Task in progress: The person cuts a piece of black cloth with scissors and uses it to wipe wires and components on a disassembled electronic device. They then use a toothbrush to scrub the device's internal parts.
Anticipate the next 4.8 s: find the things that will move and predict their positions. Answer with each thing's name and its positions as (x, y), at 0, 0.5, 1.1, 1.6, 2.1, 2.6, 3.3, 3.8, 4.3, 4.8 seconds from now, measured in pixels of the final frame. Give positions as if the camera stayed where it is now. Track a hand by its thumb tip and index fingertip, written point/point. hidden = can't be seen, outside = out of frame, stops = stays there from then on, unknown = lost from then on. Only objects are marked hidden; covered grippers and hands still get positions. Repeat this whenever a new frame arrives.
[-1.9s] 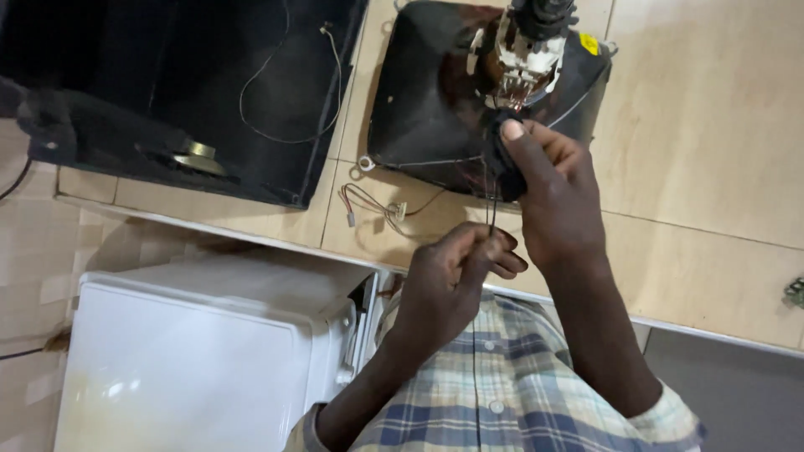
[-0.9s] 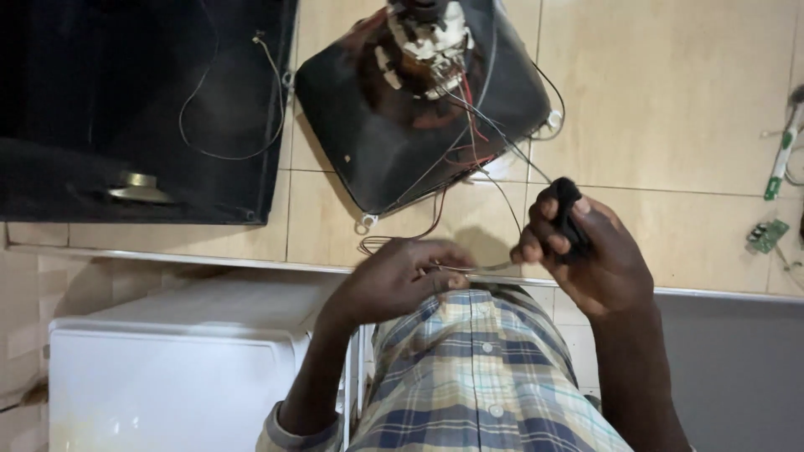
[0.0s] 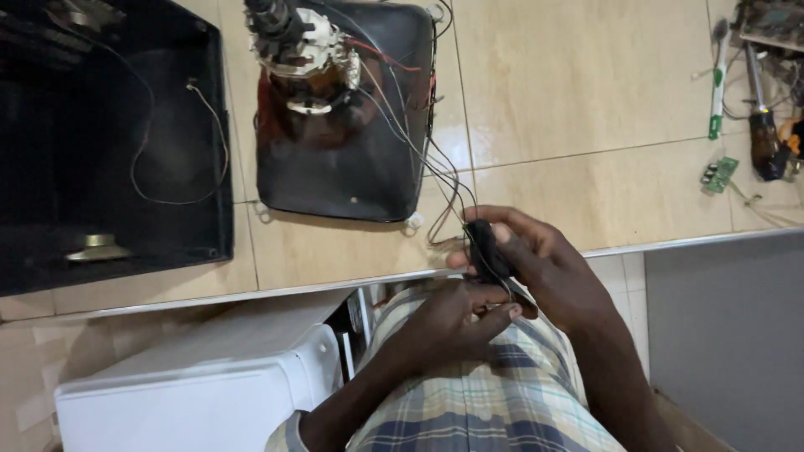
black cloth: (485, 250) (493, 215) (480, 270) (418, 197) (462, 244) (477, 283) (356, 135) (345, 123) (345, 133) (350, 117)
CRT picture tube: (345, 108) (335, 112) (340, 118) (341, 122) (348, 112) (348, 110) (332, 102) (321, 99) stops
wire bundle with white connector: (462, 207) (462, 232) (461, 212) (456, 218) (445, 194) (443, 219) (370, 183) (362, 173) stops
left hand: (515, 311)/(533, 316) (529, 332)/(529, 339) (543, 329)/(561, 337) (533, 333)/(557, 353) (519, 338)/(527, 313) (396, 161)/(413, 147) (365, 172)/(395, 188) (358, 172)/(385, 184) (357, 173)/(386, 183) (366, 172)/(394, 184)
right hand: (498, 232)/(464, 216) (511, 203)/(488, 208) (499, 259)/(456, 221) (421, 165)/(447, 180) (459, 204)/(458, 218) (485, 259)/(479, 268) (340, 108)/(331, 113) (337, 93)/(340, 118) (346, 123)/(344, 144) (349, 97)/(357, 119)

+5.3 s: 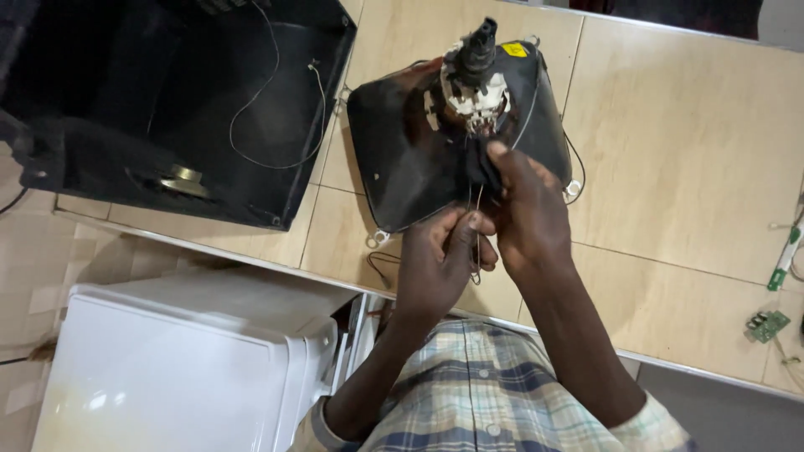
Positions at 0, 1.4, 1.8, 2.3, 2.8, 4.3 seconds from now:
black cloth: (482, 167) (564, 302) (589, 268) (557, 287) (568, 297) (568, 315)
CRT picture tube: (459, 133) (475, 138) stops
wire bundle with white connector: (475, 211) (523, 236) (518, 263) (509, 269) (517, 262) (526, 256)
left hand: (477, 214)/(496, 232) (570, 225)/(571, 204) (571, 329)/(574, 327) (574, 318)/(578, 330) (589, 331)/(579, 351) (578, 356)/(587, 390)
right hand: (490, 147)/(484, 171) (582, 282)/(566, 293) (621, 259)/(611, 260) (567, 310)/(578, 307) (580, 277)/(574, 298) (567, 265)/(562, 304)

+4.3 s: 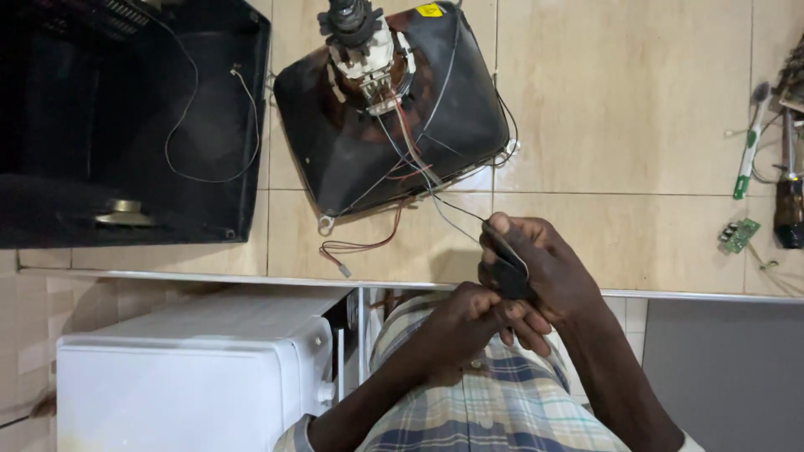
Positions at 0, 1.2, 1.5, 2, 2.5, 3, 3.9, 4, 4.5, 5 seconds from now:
black cloth: (506, 266) (558, 266) (585, 241) (660, 237) (609, 237) (628, 267) (666, 262) (654, 261) (621, 249) (630, 227)
CRT picture tube: (391, 109) (398, 112) (400, 110) (401, 108) (406, 107) (407, 106) (417, 110) (415, 108) (410, 108) (406, 105)
wire bundle with white connector: (459, 216) (513, 218) (528, 197) (534, 189) (561, 184) (571, 158) (560, 183) (552, 192) (541, 187) (544, 191)
left hand: (525, 305)/(545, 338) (522, 297)/(530, 266) (563, 227)/(573, 225) (585, 207)/(604, 208) (622, 185)/(659, 167) (620, 154)/(639, 196) (644, 232)/(637, 199) (622, 237)/(627, 210) (602, 217)/(588, 219) (601, 214)/(587, 223)
right hand: (495, 216)/(501, 257) (564, 261)/(542, 240) (592, 212)/(570, 278) (724, 227)/(643, 200) (596, 223)/(601, 200) (633, 247)/(612, 249) (687, 227)/(644, 271) (681, 223)/(633, 266) (632, 219)/(597, 250) (627, 242)/(623, 193)

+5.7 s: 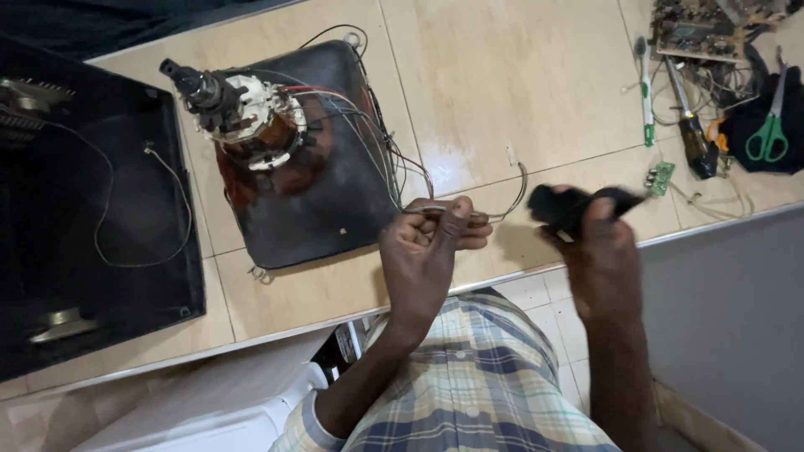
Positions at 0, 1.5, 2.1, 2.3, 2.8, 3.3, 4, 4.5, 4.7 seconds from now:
black cloth: (575, 208) (474, 201) (596, 183) (554, 180) (521, 199) (503, 205) (498, 222) (482, 232) (516, 201)
wire bundle with white connector: (433, 210) (425, 199) (424, 197) (438, 197) (430, 228) (411, 215) (399, 207) (395, 201) (403, 210)
left hand: (468, 199)/(474, 213) (442, 198)/(454, 192) (429, 192)/(466, 185) (443, 194)/(479, 193) (482, 253)/(474, 302) (443, 207)/(457, 190) (478, 234)/(490, 198) (442, 222)/(464, 192) (471, 241)/(474, 206)
right hand: (607, 196)/(564, 193) (471, 180)/(479, 178) (612, 168)/(595, 181) (634, 181)/(553, 158) (519, 185)/(505, 205) (515, 188)/(492, 190) (475, 219)/(488, 199) (449, 223)/(454, 207) (517, 172)/(526, 165)

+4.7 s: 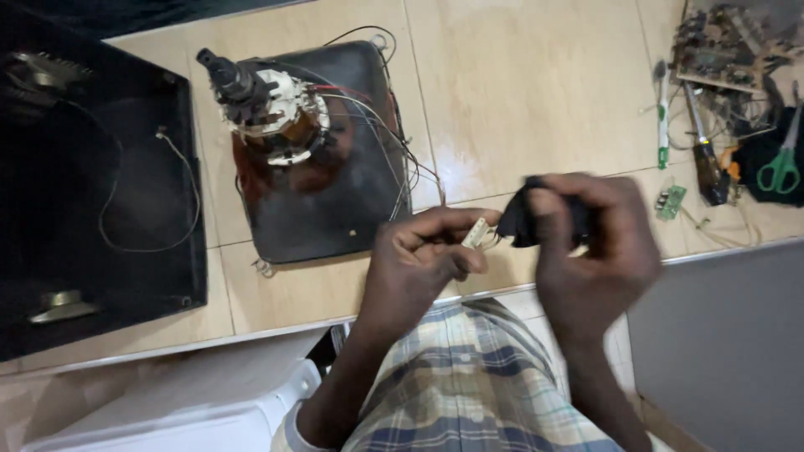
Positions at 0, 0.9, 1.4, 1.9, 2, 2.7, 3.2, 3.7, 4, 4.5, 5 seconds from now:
black cloth: (538, 216) (521, 239) (541, 242) (528, 245) (523, 247) (414, 62) (319, 84) (364, 115) (351, 107) (434, 164) (463, 207)
wire bundle with white connector: (421, 216) (398, 229) (391, 234) (388, 229) (383, 224) (301, 217) (318, 228) stops
long red wire: (348, 92) (348, 92) (348, 92) (348, 92) (348, 92) (348, 92) (346, 99) (344, 106) (348, 119) (407, 151) (418, 182)
left hand: (486, 252)/(491, 217) (503, 241)/(497, 192) (515, 243)/(519, 239) (508, 235)/(517, 222) (497, 226)/(501, 220) (389, 268)/(381, 237) (254, 88)/(190, 43) (245, 69)/(203, 35) (245, 72)/(206, 39) (260, 73)/(224, 48) (274, 74)/(243, 49)
right hand: (541, 187)/(550, 181) (545, 213)/(563, 216) (535, 204)/(532, 223) (529, 227)/(534, 218) (516, 245)/(522, 219) (423, 72)/(429, 32) (305, 94)/(309, 75) (350, 109)/(353, 109) (327, 109)/(335, 112) (421, 158)/(418, 163) (445, 210)/(445, 220)

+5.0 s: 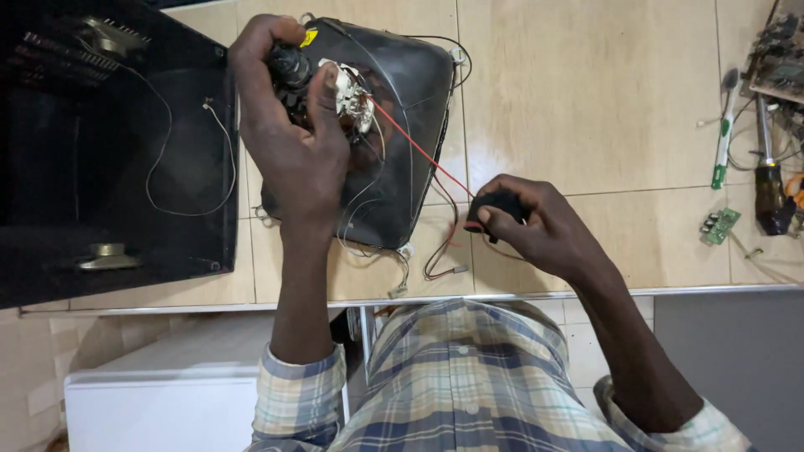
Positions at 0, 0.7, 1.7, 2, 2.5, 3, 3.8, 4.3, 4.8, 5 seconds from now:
black cloth: (496, 211) (576, 271) (680, 297) (676, 291) (678, 296) (657, 238) (383, 114) (497, 136) (586, 176) (580, 185)
long red wire: (452, 180) (469, 189) (515, 194) (523, 203) (464, 224) (387, 231) (339, 220) stops
left hand: (322, 62)/(295, 36) (332, 54)/(298, 34) (339, 66)/(308, 28) (475, 170)/(483, 146) (568, 256)/(573, 249) (469, 291)/(444, 294) (458, 319)/(451, 279) (258, 139)/(207, 85) (316, 120)/(286, 44) (315, 119)/(266, 54)
right hand: (477, 212)/(476, 222) (560, 277)/(555, 280) (659, 295)/(653, 294) (674, 287)/(668, 271) (668, 279)/(699, 307) (680, 217)/(664, 209) (354, 116)/(365, 105) (485, 127)/(492, 111) (586, 150)/(579, 166) (579, 162)/(578, 166)

